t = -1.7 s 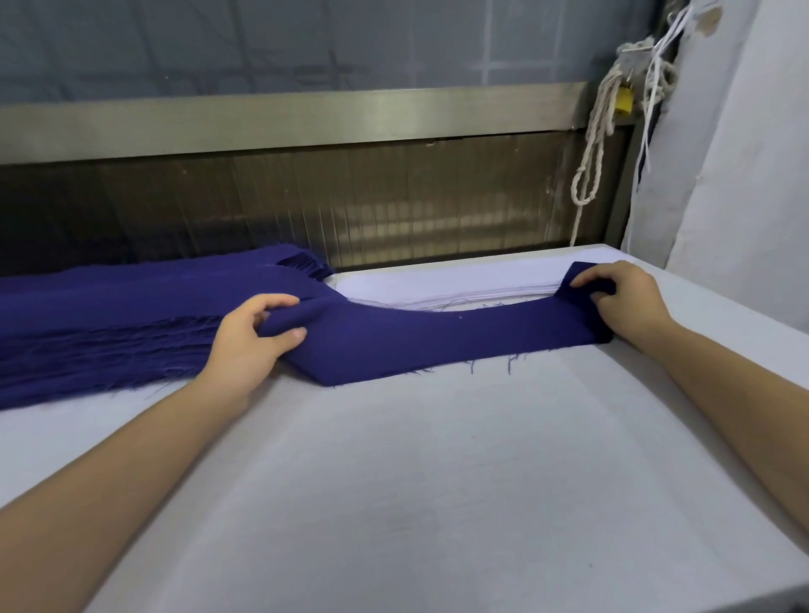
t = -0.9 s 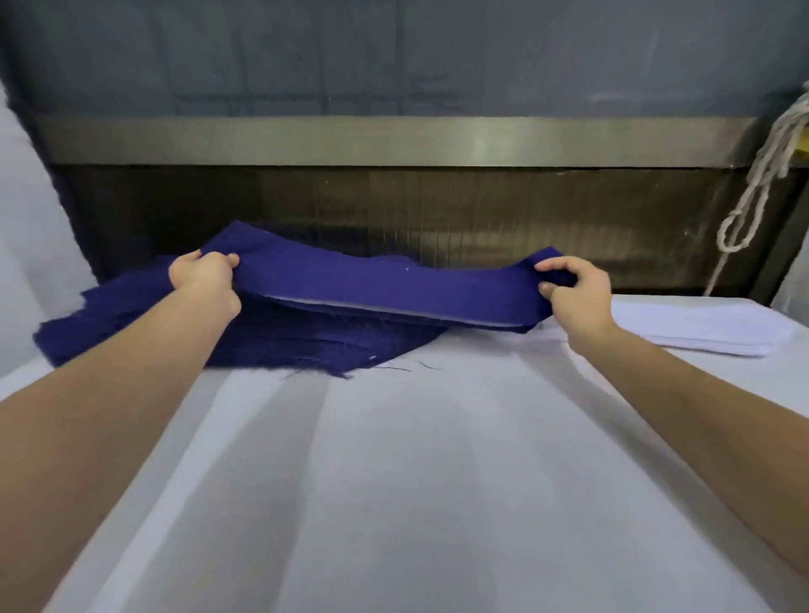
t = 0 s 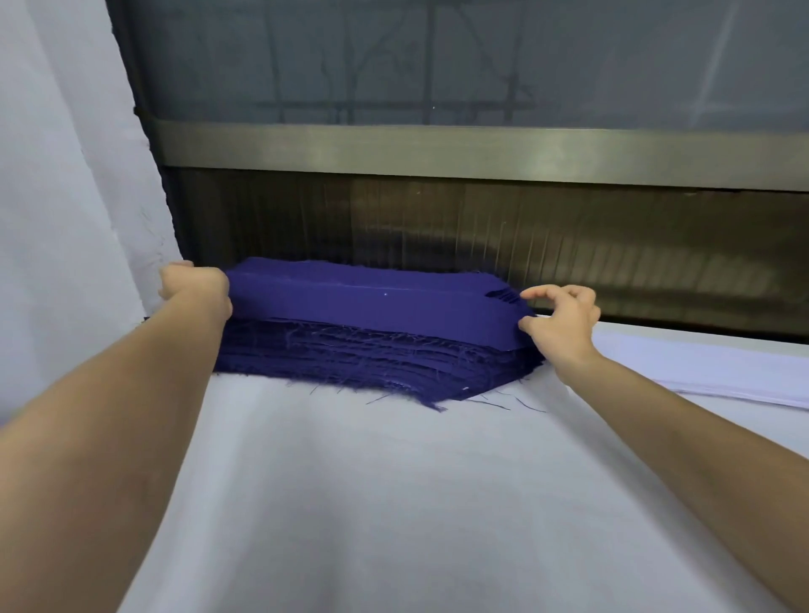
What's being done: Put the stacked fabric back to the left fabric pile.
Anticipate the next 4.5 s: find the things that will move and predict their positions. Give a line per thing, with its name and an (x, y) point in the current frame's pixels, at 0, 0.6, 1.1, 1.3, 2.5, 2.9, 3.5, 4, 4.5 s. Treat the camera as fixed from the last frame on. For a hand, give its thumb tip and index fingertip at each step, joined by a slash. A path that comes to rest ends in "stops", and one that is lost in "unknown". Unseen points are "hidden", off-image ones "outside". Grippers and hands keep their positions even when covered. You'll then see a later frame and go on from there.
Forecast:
layered dark blue fabric piece: (364, 310) (316, 307) stops
dark blue fabric strip: (367, 276) (367, 276) (367, 276) (367, 276) (352, 266) (393, 261) (458, 283) (552, 347) (598, 385)
right hand: (526, 317)/(520, 295) (487, 285)/(472, 275) (481, 290)/(457, 291) (477, 281)/(458, 288) (460, 225)/(458, 233) (515, 239)/(509, 246) (589, 321)/(589, 304) (706, 390)/(680, 379) (808, 409)/outside

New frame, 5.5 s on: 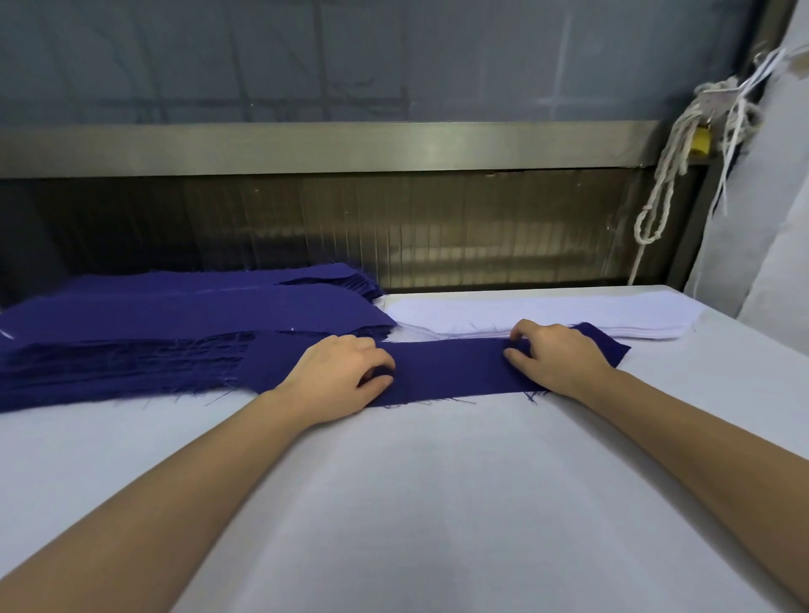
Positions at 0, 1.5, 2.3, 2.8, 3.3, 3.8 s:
dark blue fabric strip: (436, 369) (442, 386) stops
left hand: (395, 369)/(401, 359) (404, 318)/(415, 299) (425, 299)/(435, 285) (432, 306)/(442, 269) (434, 292)/(429, 251) (421, 303)/(422, 285)
right hand: (504, 341)/(512, 332) (447, 309)/(444, 314) (451, 302)/(455, 306) (463, 302)/(461, 287) (455, 298)/(449, 302) (449, 309)/(447, 313)

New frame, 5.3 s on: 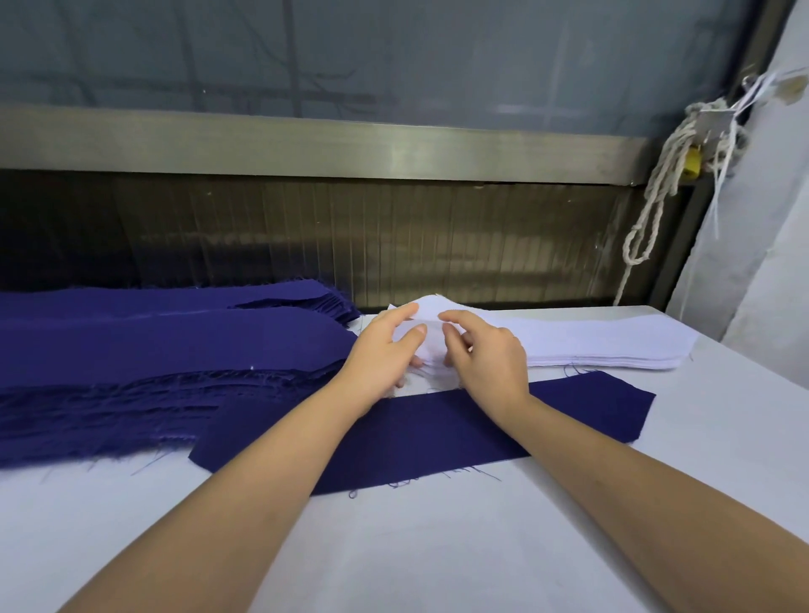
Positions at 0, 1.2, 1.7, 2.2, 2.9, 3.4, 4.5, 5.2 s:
white fabric strip: (541, 337) (544, 332) (544, 331) (542, 334) (545, 329) (522, 313) (431, 411) (440, 423)
left hand: (419, 321)/(418, 296) (430, 311)/(413, 284) (417, 304)/(414, 296) (397, 283)/(395, 279) (392, 290)/(398, 295) (383, 283)/(378, 284) (270, 395)/(277, 372) (260, 434)/(280, 417)
right hand: (447, 322)/(438, 314) (455, 331)/(451, 289) (458, 340)/(449, 292) (457, 342)/(450, 287) (499, 335)/(503, 283) (570, 328)/(571, 292) (627, 393)/(577, 371) (608, 388)/(599, 375)

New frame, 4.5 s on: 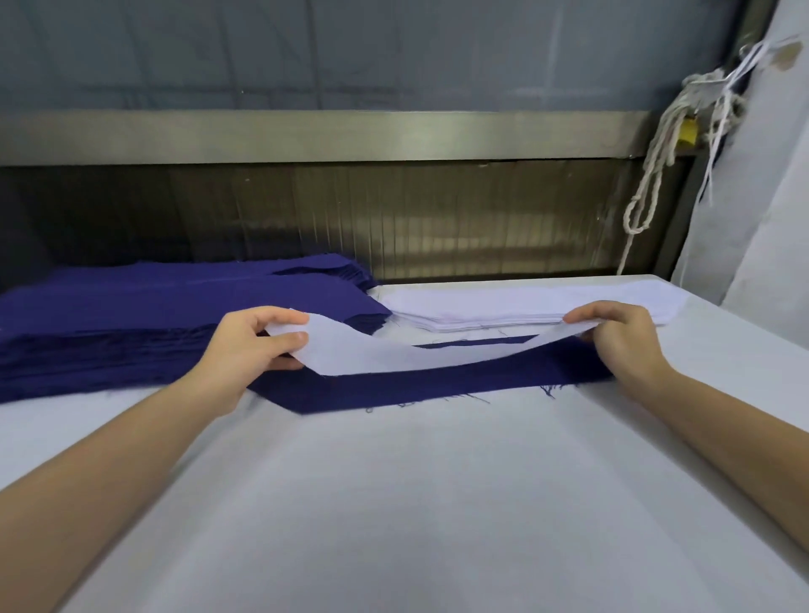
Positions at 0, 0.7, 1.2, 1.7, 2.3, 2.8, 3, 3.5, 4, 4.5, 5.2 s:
white fabric strip: (525, 302) (525, 302) (525, 302) (525, 302) (525, 302) (525, 302) (525, 302) (525, 302) (525, 302) (525, 302) (545, 298)
left hand: (303, 338)/(308, 320) (296, 368)/(311, 354) (278, 370)/(292, 365) (271, 369)/(295, 367) (285, 384)/(302, 378) (284, 386)/(303, 382) (283, 384)/(299, 376) (293, 380)/(298, 373) (357, 313)/(354, 317) (399, 308)/(400, 318) (432, 264)/(437, 264)
right hand: (609, 341)/(565, 322) (594, 338)/(586, 327) (589, 347)/(579, 333) (603, 345)/(582, 337) (606, 341)/(581, 336) (608, 348)/(580, 339) (603, 349)/(582, 342) (573, 348)/(562, 350) (466, 317)/(454, 300) (455, 300)/(454, 305) (456, 282)/(446, 286)

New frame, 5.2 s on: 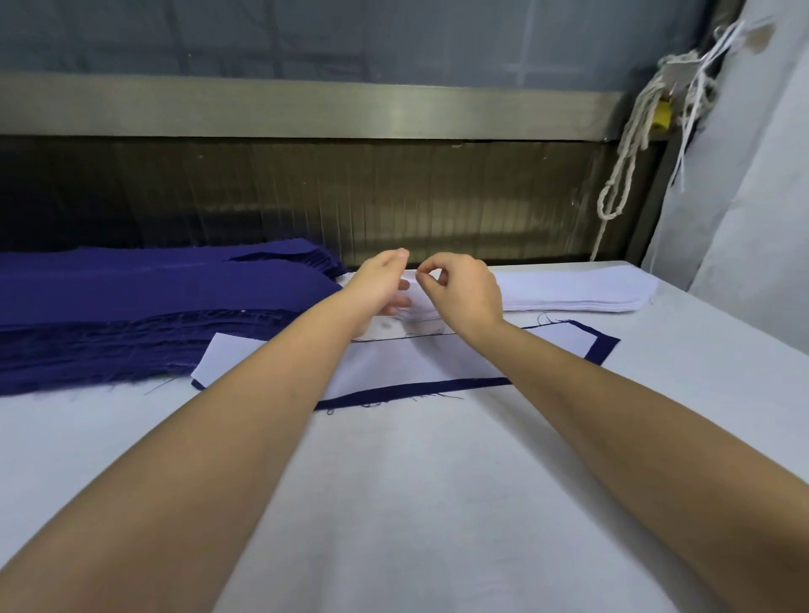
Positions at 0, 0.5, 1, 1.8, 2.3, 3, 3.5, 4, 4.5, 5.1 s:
white fabric strip: (516, 286) (528, 284) (449, 286) (398, 370) (405, 364) (408, 359) stops
left hand: (401, 249)/(408, 250) (391, 242)/(402, 244) (296, 280)/(299, 252) (237, 356)/(243, 342) (223, 351)/(244, 331) (230, 360)/(246, 336) (230, 367)/(246, 340) (233, 371)/(249, 338) (233, 373)/(248, 345) (230, 372)/(252, 356)
right hand: (427, 268)/(417, 273) (472, 267)/(466, 254) (512, 284)/(516, 271) (542, 332)/(524, 305) (560, 323)/(547, 313) (571, 327)/(553, 314) (580, 324)/(558, 309) (584, 326)/(559, 313) (580, 327)/(558, 317) (553, 332)/(539, 327)

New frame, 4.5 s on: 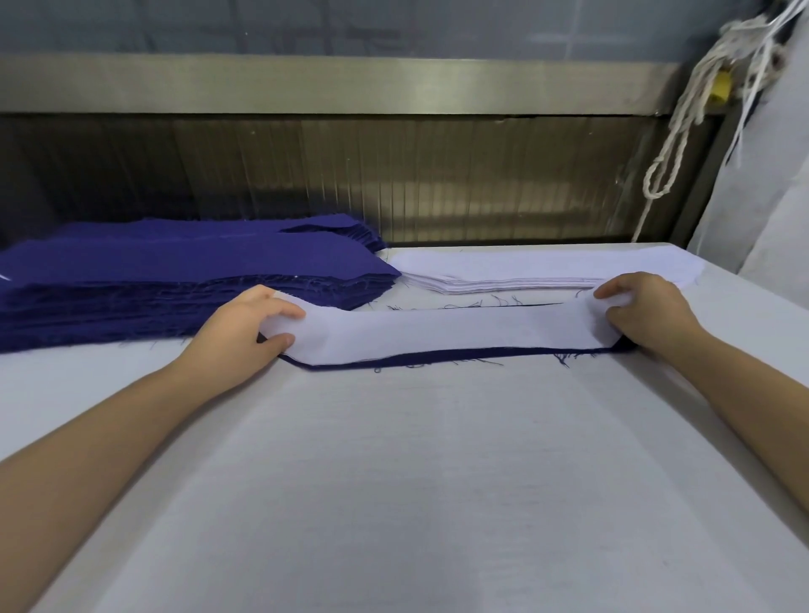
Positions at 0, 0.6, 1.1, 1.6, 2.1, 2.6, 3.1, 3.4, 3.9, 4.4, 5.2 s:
dark blue fabric strip: (217, 227) (217, 227) (217, 227) (217, 227) (217, 227) (201, 223) (201, 223) (201, 223) (260, 212) (290, 208) (393, 279)
left hand: (286, 334)/(299, 309) (284, 332)/(304, 319) (292, 309)/(310, 297) (312, 232)/(321, 220) (301, 228)/(301, 228) (302, 228)/(293, 220) (299, 230)/(290, 225) (301, 230)/(292, 229) (291, 228)/(279, 232) (300, 228)/(298, 215) (317, 276)/(361, 281)
right hand: (621, 304)/(597, 294) (592, 308)/(578, 303) (566, 304)/(552, 305) (441, 258)/(431, 259) (347, 223)/(338, 210) (332, 204)/(325, 204) (332, 214)/(317, 201) (319, 213)/(306, 215) (353, 192)/(337, 193) (424, 204)/(408, 199) (571, 273)/(554, 287)

